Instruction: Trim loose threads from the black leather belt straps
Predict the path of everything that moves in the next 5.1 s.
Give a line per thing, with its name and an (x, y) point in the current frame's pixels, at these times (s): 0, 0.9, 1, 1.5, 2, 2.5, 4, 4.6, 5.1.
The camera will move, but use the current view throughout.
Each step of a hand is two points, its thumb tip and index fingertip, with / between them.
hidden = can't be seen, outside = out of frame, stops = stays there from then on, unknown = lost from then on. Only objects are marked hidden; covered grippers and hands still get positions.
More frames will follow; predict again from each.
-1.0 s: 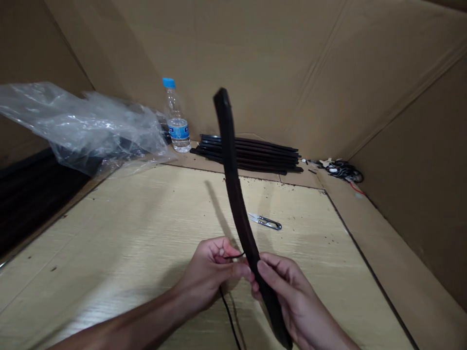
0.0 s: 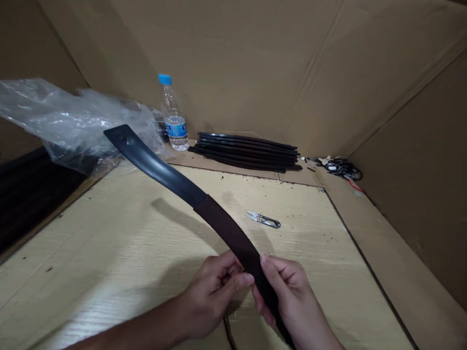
curved black strap with cord-wrapped middle: (232, 233) (235, 230) (235, 231) (236, 230) (239, 228) (242, 230) (246, 229) (231, 230) (233, 228)
left hand: (254, 276)/(256, 280) (252, 258)/(247, 271) (252, 260)/(248, 272) (251, 264)/(249, 278) (255, 268)/(236, 274) (254, 267)/(238, 273) (260, 272)/(240, 281) (259, 286)/(249, 272) (255, 277)/(246, 278)
right hand: (258, 253)/(257, 294) (257, 258)/(251, 284) (259, 256)/(252, 283) (259, 254)/(251, 290) (252, 261)/(247, 272) (248, 271)/(262, 273) (258, 251)/(257, 300) (248, 279)/(251, 283) (257, 257)/(256, 278)

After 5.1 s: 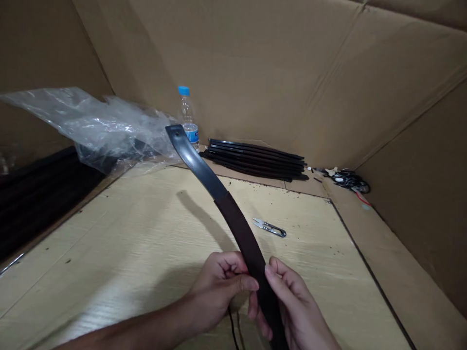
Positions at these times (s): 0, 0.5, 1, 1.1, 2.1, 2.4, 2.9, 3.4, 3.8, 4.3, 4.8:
left hand: (263, 283)/(254, 283) (256, 266)/(245, 279) (261, 286)/(251, 279) (261, 287)/(254, 279) (260, 266)/(240, 274) (263, 284)/(257, 274) (257, 268)/(245, 278) (262, 283)/(255, 275) (258, 270)/(242, 274) (263, 281)/(259, 270) (262, 267)/(255, 272)
right hand: (264, 264)/(262, 284) (268, 267)/(270, 283) (253, 306)/(250, 283) (253, 309)/(254, 287) (267, 268)/(267, 282) (257, 285)/(256, 282) (268, 268)/(267, 277) (250, 308)/(259, 287) (270, 269)/(270, 281) (252, 292)/(251, 250) (254, 279)/(249, 257)

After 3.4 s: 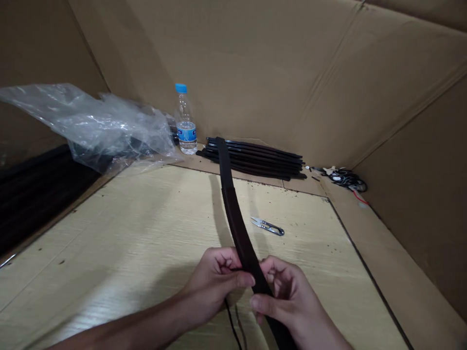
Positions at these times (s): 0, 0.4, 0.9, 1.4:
left hand: (260, 282)/(253, 275) (256, 269)/(240, 274) (261, 280)/(257, 269) (260, 266)/(253, 271)
right hand: (248, 307)/(257, 286) (268, 268)/(268, 280) (250, 291)/(249, 249) (252, 278)/(247, 256)

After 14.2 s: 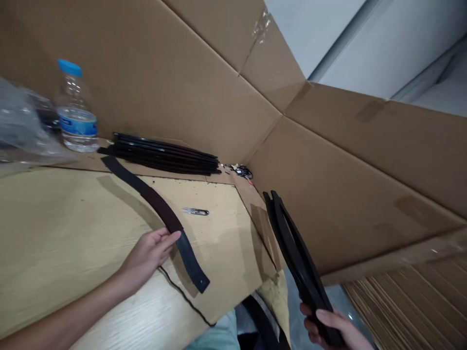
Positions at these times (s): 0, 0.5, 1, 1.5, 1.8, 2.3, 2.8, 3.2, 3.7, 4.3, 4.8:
curved black strap with cord-wrapped middle: (163, 211) (177, 214) (178, 213) (180, 215) (185, 198) (177, 195) (172, 199) stops
bundle of unwrapped black straps: (299, 264) (267, 217) (259, 213) (257, 212) stops
thin dark cord: (182, 294) (175, 274) (179, 274) (184, 281) (189, 264) (180, 254) (178, 253) (178, 258) stops
left hand: (184, 233)/(175, 243) (192, 232)/(185, 243) (193, 231)/(185, 242) (196, 230)/(189, 240) (200, 216)/(196, 224) (194, 217)/(187, 225) (190, 216)/(182, 227) (191, 223)/(185, 227) (192, 219)/(186, 227) stops
right hand: (316, 313)/(307, 309) (278, 242)/(281, 241) (273, 233)/(272, 227) (265, 226)/(268, 216) (207, 235)/(199, 224) (192, 221)/(190, 217) (197, 222)/(191, 222) (192, 228)/(191, 218) (193, 228)/(191, 219) stops

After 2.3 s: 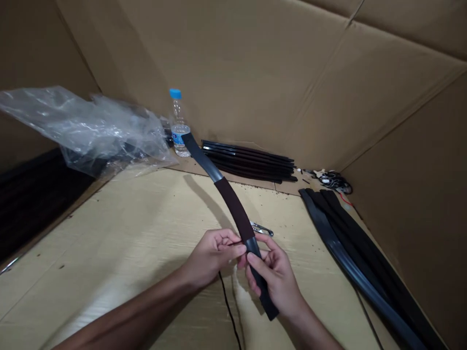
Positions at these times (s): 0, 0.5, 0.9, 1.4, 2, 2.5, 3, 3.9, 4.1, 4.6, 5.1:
curved black strap with cord-wrapped middle: (236, 210) (230, 214) (231, 218) (232, 216) (232, 217) (233, 217) (230, 216) (236, 225) (235, 221) (235, 225) (236, 225)
thin dark cord: (226, 300) (225, 297) (225, 302) (225, 305) (225, 310) (225, 309) (224, 298) (223, 303) (224, 305) (226, 308) (226, 313)
left hand: (251, 250)/(243, 254) (247, 246)/(236, 254) (248, 254)/(240, 253) (249, 251)/(241, 255) (249, 254)/(240, 258) (250, 250)/(238, 257) (247, 253)/(240, 255) (249, 253)/(233, 259) (251, 260)/(234, 257) (252, 265)/(247, 260) (252, 261)/(244, 268)
right hand: (248, 253)/(248, 242) (254, 258)/(247, 252) (247, 264)/(248, 246) (248, 263)/(248, 247) (249, 262)/(247, 250) (248, 262)/(247, 250) (250, 262)/(244, 246) (254, 258)/(257, 272) (250, 260)/(249, 257) (237, 285)/(255, 271) (255, 251)/(259, 274)

